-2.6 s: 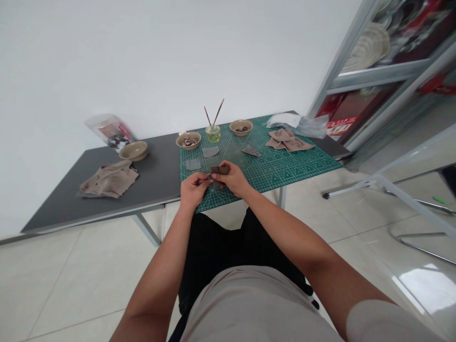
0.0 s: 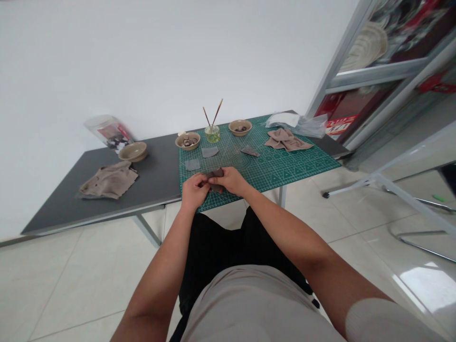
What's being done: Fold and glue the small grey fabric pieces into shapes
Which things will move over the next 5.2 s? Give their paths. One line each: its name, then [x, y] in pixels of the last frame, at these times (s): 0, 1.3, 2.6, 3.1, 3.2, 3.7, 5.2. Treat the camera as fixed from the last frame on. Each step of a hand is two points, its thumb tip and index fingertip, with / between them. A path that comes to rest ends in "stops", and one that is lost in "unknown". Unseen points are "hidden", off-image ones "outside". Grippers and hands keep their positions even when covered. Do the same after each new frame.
grey-brown square sheet: [215, 177] [219, 171] [217, 172] [216, 173] [217, 172] [219, 172] [220, 167]
left hand: [209, 183]/[208, 187] [210, 178]/[206, 176] [210, 182]/[204, 185] [209, 182]/[203, 185] [209, 182]/[204, 184] [210, 183]/[204, 185] [210, 180]/[204, 179]
right hand: [207, 180]/[212, 183] [211, 173]/[213, 171] [211, 177]/[212, 177] [210, 177]/[211, 177] [210, 177]/[211, 176] [210, 176]/[212, 176] [213, 169]/[214, 168]

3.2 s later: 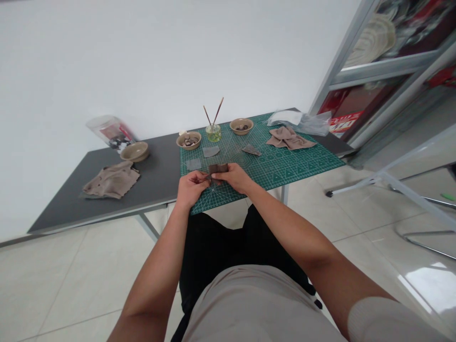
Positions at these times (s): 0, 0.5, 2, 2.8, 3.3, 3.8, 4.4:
left hand: [210, 182]/[205, 184] [211, 183]/[205, 184] [211, 179]/[204, 179] [211, 178]/[209, 176] [208, 179]/[205, 178] [208, 182]/[209, 181] [207, 180]/[206, 179]

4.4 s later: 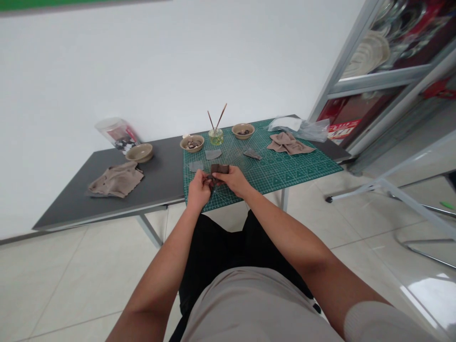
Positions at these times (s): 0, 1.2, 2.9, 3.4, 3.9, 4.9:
grey-brown square sheet: [219, 171] [225, 169] [223, 180] [223, 180] [223, 180] [225, 176]
small dark brown piece: [210, 181] [200, 176] [226, 172] [225, 171] [233, 166] [230, 174]
right hand: [212, 176]/[213, 174] [227, 174]/[221, 166] [226, 173]/[228, 171] [227, 172]/[229, 171] [233, 167]/[235, 165] [230, 178]/[229, 178]

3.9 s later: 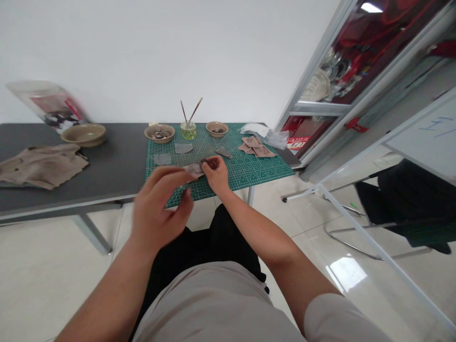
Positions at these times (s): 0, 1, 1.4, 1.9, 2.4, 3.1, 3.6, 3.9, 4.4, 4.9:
small dark brown piece: [203, 162] [200, 170] [200, 171] [201, 173] [201, 173] [201, 172] [202, 173] [205, 172] [207, 169] [201, 166]
left hand: [185, 181]/[183, 167] [194, 175]/[196, 168] [193, 174]/[198, 170] [193, 175]/[198, 169] [193, 176]/[196, 169] [193, 176]/[199, 168] [193, 177]/[200, 168] [198, 177]/[201, 168] [198, 177]/[197, 169] [197, 177]/[196, 170]
right hand: [204, 163]/[206, 161] [200, 174]/[199, 174] [199, 175]/[199, 175] [199, 176]/[198, 178] [199, 178]/[197, 180] [201, 176]/[199, 178] [202, 177]/[200, 179] [204, 177]/[202, 178] [204, 173]/[205, 175] [200, 169]/[200, 171]

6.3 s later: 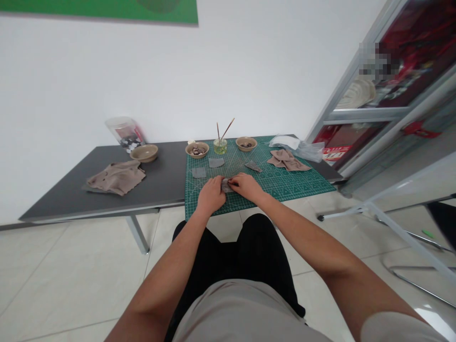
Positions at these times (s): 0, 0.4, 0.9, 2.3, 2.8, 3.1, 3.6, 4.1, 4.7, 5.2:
grey-brown square sheet: [227, 185] [228, 185] [227, 185] [229, 186] [228, 185] [227, 184] [227, 184] [225, 180] [234, 172] [240, 169]
small dark brown piece: [230, 181] [232, 187] [230, 185] [231, 180] [230, 180] [232, 183] [233, 182] [216, 180] [209, 179] [210, 181]
left hand: [220, 190]/[225, 181] [221, 190]/[226, 182] [222, 190]/[225, 183] [227, 189]/[228, 183] [226, 189]/[227, 183] [224, 189]/[226, 180] [224, 187]/[227, 184] [220, 183]/[220, 180] [216, 181]/[213, 176] [215, 181]/[214, 178]
right hand: [229, 186]/[228, 188] [232, 191]/[230, 191] [230, 189]/[227, 190] [231, 184]/[230, 186] [229, 184]/[228, 186] [231, 187]/[230, 189] [231, 187]/[231, 188] [223, 186]/[221, 177] [232, 177]/[234, 171] [240, 174]/[241, 170]

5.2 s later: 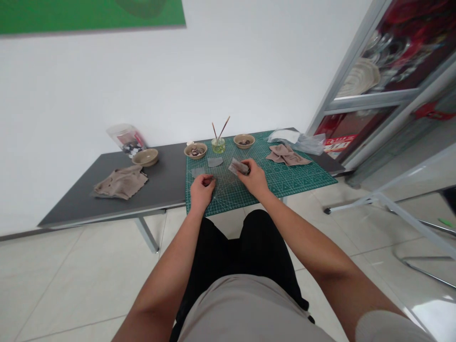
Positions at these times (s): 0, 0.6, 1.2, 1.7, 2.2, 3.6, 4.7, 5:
grey-brown square sheet: [237, 167] [238, 161] [234, 171] [238, 165] [239, 172] [235, 172] [235, 168] [226, 173]
right hand: [238, 172]/[239, 167] [242, 167]/[241, 153] [237, 176]/[237, 175] [236, 172]/[238, 170] [239, 172]/[241, 174] [233, 172]/[230, 169] [229, 169]/[233, 165] [218, 175]/[223, 170]

